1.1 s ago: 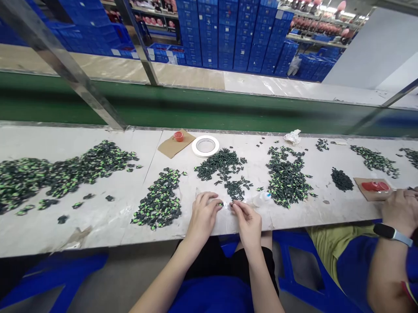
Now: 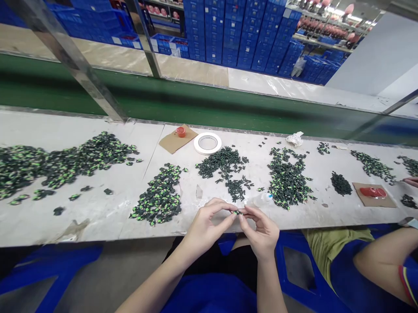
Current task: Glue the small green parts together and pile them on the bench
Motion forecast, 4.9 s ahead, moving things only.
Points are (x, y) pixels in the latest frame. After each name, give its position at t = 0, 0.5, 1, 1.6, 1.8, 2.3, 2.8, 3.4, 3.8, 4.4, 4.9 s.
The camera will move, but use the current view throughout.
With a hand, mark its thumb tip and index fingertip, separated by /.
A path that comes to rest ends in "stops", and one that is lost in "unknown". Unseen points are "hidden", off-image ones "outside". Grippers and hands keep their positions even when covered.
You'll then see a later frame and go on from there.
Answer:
clear glue bottle with blue tip: (264, 200) (264, 200) (264, 200) (262, 199) (266, 206) (265, 211) (250, 209) (249, 208) (249, 208) (266, 200) (264, 195)
small green and black part: (236, 212) (236, 217) (293, 202) hidden hidden hidden hidden hidden hidden hidden hidden
small green and black part: hidden hidden hidden hidden (196, 173) (224, 205) stops
left hand: (234, 214)/(237, 212) (235, 220)/(237, 219) (206, 187)/(209, 185) (198, 166)/(198, 165) (197, 171)/(194, 172) (224, 207)/(221, 207) (222, 205)/(222, 197) (222, 205)/(221, 199) (222, 206)/(221, 199) (215, 184)/(219, 181) (222, 188)/(229, 184)
right hand: (241, 217)/(242, 208) (237, 221)/(240, 214) (292, 202)/(293, 202) (254, 206)/(265, 195) (257, 205)/(265, 201) (258, 209)/(262, 205) (247, 203)/(247, 207) (246, 202)/(246, 208) (247, 202)/(247, 210) (256, 197)/(272, 200) (258, 208)/(268, 205)

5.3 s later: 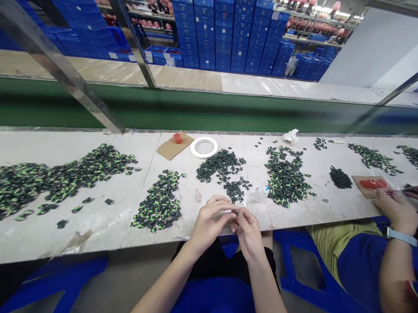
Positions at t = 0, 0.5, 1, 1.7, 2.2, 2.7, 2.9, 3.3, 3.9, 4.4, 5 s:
clear glue bottle with blue tip: (261, 194) (261, 194) (261, 194) (261, 194) (261, 194) (261, 194) (261, 194) (260, 195) (266, 202) (248, 208) (246, 206)
small green and black part: (225, 207) (225, 207) (227, 211) (233, 215) (234, 220) (255, 211) hidden hidden hidden hidden hidden
tiny dark green piece: (236, 212) (234, 208) (230, 210) (236, 216) (236, 221) (256, 211) hidden hidden hidden hidden hidden
left hand: (235, 212)/(239, 212) (220, 207)/(226, 206) (223, 210)/(229, 210) (231, 217)/(236, 216) (233, 221)/(235, 221) (229, 215)/(231, 199) (198, 190)/(203, 183) (189, 180)/(191, 186) (218, 205)/(226, 203) (220, 206)/(223, 199) (220, 206)/(222, 199)
right hand: (239, 210)/(232, 214) (236, 209)/(233, 207) (232, 212)/(227, 211) (239, 220)/(235, 224) (238, 224)/(236, 228) (259, 215)/(256, 215) (286, 199)/(285, 196) (249, 204)/(262, 190) (261, 206)/(264, 203) (247, 205)/(247, 210) (246, 203)/(249, 217)

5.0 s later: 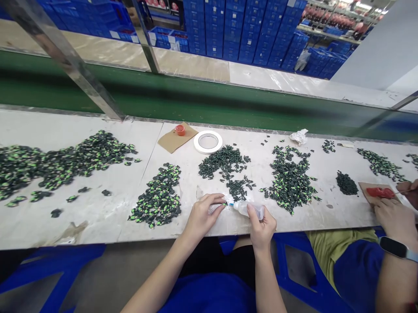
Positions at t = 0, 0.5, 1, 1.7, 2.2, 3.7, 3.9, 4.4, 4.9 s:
clear glue bottle with blue tip: (250, 210) (252, 210) (267, 199) stops
small green and black part: (225, 203) (225, 203) (226, 204) (221, 209) (221, 206) (228, 204) (228, 206) (232, 210) (231, 215)
tiny dark green piece: hidden hidden hidden (233, 199) (236, 203) (230, 203) (230, 205) (234, 210) (232, 215)
left hand: (222, 205)/(224, 198) (222, 205)/(224, 199) (225, 204)/(230, 201) (225, 211)/(220, 207) (222, 208)/(221, 202) (225, 207)/(229, 203) (227, 209)/(231, 204) (230, 213)/(234, 211) (228, 219)/(230, 214)
right hand: (250, 205)/(252, 219) (252, 205)/(253, 216) (257, 200)/(273, 198) (235, 199)/(232, 199) (238, 203)/(239, 200) (232, 207)/(230, 202) (231, 208)/(229, 204) (237, 216)/(231, 213) (235, 220)/(237, 204)

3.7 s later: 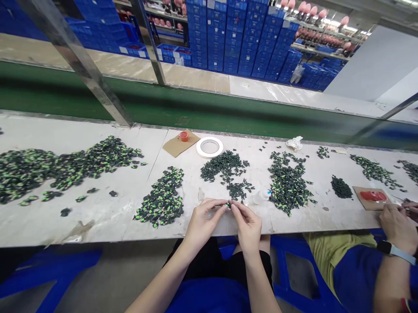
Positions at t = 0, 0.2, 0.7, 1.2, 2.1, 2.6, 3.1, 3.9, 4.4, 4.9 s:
clear glue bottle with blue tip: (263, 197) (263, 197) (263, 197) (263, 197) (263, 197) (263, 197) (263, 197) (263, 197) (263, 196) (273, 205)
small green and black part: (228, 204) (229, 206) (232, 208) (231, 214) (232, 216) (236, 216) hidden hidden hidden hidden
tiny dark green piece: (230, 203) (230, 205) (234, 208) (233, 214) (233, 216) (237, 217) hidden hidden hidden hidden
bunch of green and black parts: hidden hidden hidden hidden hidden hidden (172, 197) (187, 187) (197, 191) (196, 200)
left hand: (225, 206)/(229, 203) (227, 208)/(231, 205) (230, 211)/(234, 209) (228, 217)/(231, 213) (225, 215)/(224, 211) (231, 218)/(228, 210) (178, 171)/(179, 167) (200, 215)/(209, 190) (208, 233)/(228, 219) (213, 190)/(217, 194)
right hand: (233, 207)/(230, 203) (232, 208)/(229, 204) (237, 214)/(231, 211) (235, 219)/(237, 203) (239, 220)/(234, 218) (242, 221)/(238, 216) (301, 193)/(309, 188) (266, 209)/(270, 195) (255, 201)/(264, 195) (266, 207)/(276, 202)

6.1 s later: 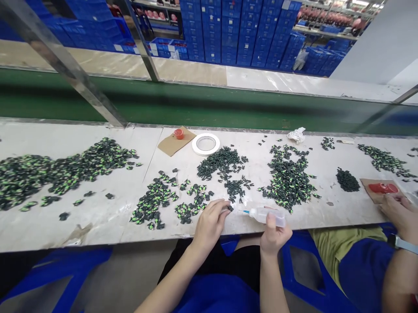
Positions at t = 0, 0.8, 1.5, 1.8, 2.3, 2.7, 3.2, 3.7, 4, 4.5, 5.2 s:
clear glue bottle with blue tip: (266, 216) (255, 213) (252, 212) (251, 212) (253, 212) (266, 194) (261, 193) stops
tiny dark green piece: hidden hidden hidden hidden hidden hidden hidden (235, 204) (227, 205) (226, 208) (229, 214)
left hand: (227, 209)/(231, 206) (226, 210)/(232, 203) (226, 210)/(230, 207) (226, 210)/(229, 207) (225, 210)/(229, 208) (226, 211)/(230, 206) (224, 210)/(230, 209) (220, 209)/(226, 206) (220, 209)/(227, 207) (222, 210)/(227, 210) (227, 214)/(230, 215)
right hand: (269, 212)/(265, 211) (254, 210)/(252, 211) (251, 208)/(250, 214) (250, 208)/(249, 213) (251, 207)/(251, 216) (259, 198)/(271, 196) (248, 203)/(255, 201) (239, 205)/(234, 206) (230, 207)/(225, 205) (229, 211)/(226, 202) (230, 216)/(231, 209)

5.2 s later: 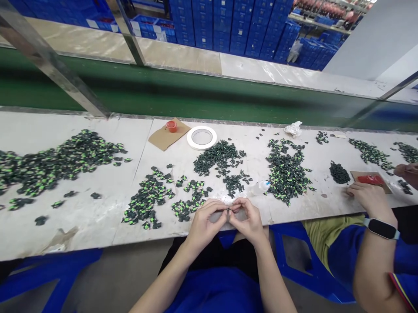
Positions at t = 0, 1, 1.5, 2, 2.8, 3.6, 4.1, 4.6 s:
clear glue bottle with blue tip: (261, 187) (261, 187) (261, 187) (261, 187) (261, 187) (262, 192) (265, 208) (252, 209)
small green and black part: (227, 210) (243, 224) (248, 234) (240, 229) (247, 215) hidden hidden hidden
tiny dark green piece: (229, 210) (245, 224) (250, 234) (242, 229) (249, 215) hidden hidden hidden
left hand: (227, 211)/(230, 211) (239, 229)/(242, 224) (244, 236)/(251, 235) (240, 231)/(245, 238) (244, 219)/(250, 220) (222, 196)/(226, 200) (222, 205)/(227, 200) (222, 202)/(224, 202)
right hand: (231, 212)/(231, 204) (250, 224)/(242, 222) (259, 236)/(249, 233) (250, 230)/(244, 228) (254, 218)/(250, 216) (255, 192)/(262, 189) (262, 208)/(264, 206) (254, 205)/(254, 215)

